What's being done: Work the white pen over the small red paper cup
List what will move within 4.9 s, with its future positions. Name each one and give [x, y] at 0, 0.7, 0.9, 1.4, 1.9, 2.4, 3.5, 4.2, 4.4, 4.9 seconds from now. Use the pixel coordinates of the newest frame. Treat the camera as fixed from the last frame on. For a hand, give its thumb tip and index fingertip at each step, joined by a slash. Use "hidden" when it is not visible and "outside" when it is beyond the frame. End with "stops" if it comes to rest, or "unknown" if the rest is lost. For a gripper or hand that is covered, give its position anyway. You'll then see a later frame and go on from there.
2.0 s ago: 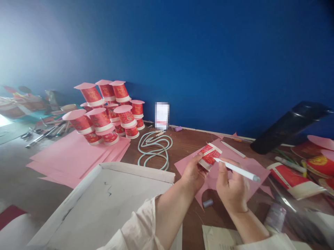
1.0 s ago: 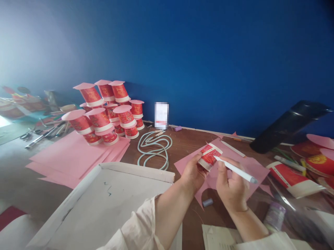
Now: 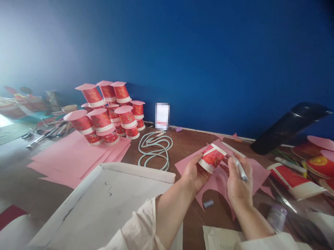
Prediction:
white marker pen: [240, 167] [244, 169] [242, 173] [235, 176] [237, 174] [238, 173] [237, 173] [236, 173] stops
left hand: [203, 153]/[206, 151] [221, 162]/[220, 159] [214, 158]/[213, 154] [212, 156]/[211, 154] [213, 157]/[211, 153] [215, 159]/[213, 155] stops
right hand: [232, 160]/[234, 153] [233, 160]/[242, 154] [233, 163]/[238, 153] [221, 167]/[221, 158] [225, 167]/[228, 156] [226, 166]/[229, 155] [225, 166]/[227, 156] [224, 166]/[226, 156] stops

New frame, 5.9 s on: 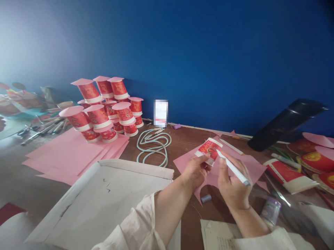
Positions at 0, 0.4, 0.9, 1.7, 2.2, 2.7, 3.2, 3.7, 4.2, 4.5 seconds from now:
left hand: [210, 153]/[208, 150] [210, 153]/[207, 150] [209, 153]/[207, 149] [212, 155]/[211, 152] [217, 157]/[216, 155] [214, 155]/[213, 154] [207, 153]/[207, 153] stops
right hand: [222, 161]/[222, 153] [221, 161]/[222, 153] [220, 161]/[220, 154] [220, 162]/[220, 154] [219, 162]/[219, 154] [218, 163]/[216, 155] [218, 163]/[217, 157] stops

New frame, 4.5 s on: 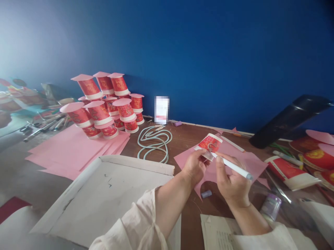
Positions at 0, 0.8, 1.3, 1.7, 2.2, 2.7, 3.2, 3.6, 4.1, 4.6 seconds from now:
left hand: [207, 150]/[206, 149] [206, 150]/[207, 148] [206, 150]/[208, 147] [207, 150]/[209, 148] [207, 149]/[209, 147] [208, 149]/[209, 148] [208, 150]/[210, 147] [209, 151]/[210, 149] [210, 151]/[211, 148] [211, 152]/[213, 149]

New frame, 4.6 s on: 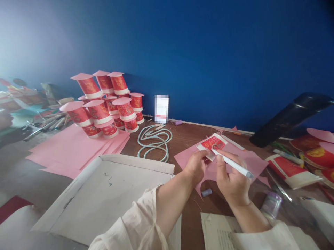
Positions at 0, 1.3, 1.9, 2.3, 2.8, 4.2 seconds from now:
left hand: [212, 150]/[214, 148] [214, 151]/[215, 151] [206, 149]/[207, 145] [209, 149]/[208, 145] [212, 151]/[210, 147] [217, 152]/[214, 145]

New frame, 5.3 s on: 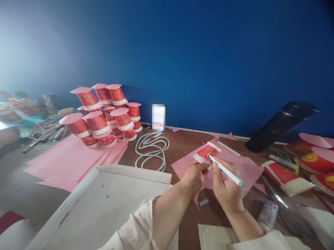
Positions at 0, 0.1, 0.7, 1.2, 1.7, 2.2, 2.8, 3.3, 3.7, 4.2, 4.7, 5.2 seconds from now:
white marker pen: [227, 172] [230, 173] [228, 171] [227, 171] [227, 171] [227, 171] [229, 171] [234, 173] stops
right hand: [215, 166]/[214, 158] [217, 166]/[217, 158] [216, 165]/[215, 157] [216, 165]/[216, 158] [216, 165]/[216, 157] [216, 166]/[215, 158] [216, 166]/[214, 160] [221, 165]/[221, 158] stops

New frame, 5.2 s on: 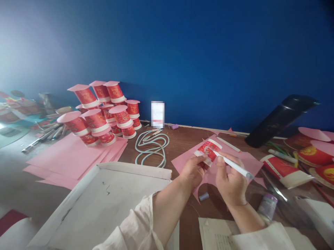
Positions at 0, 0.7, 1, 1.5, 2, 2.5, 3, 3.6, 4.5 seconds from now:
left hand: [208, 155]/[207, 151] [208, 155]/[207, 150] [212, 156]/[211, 151] stops

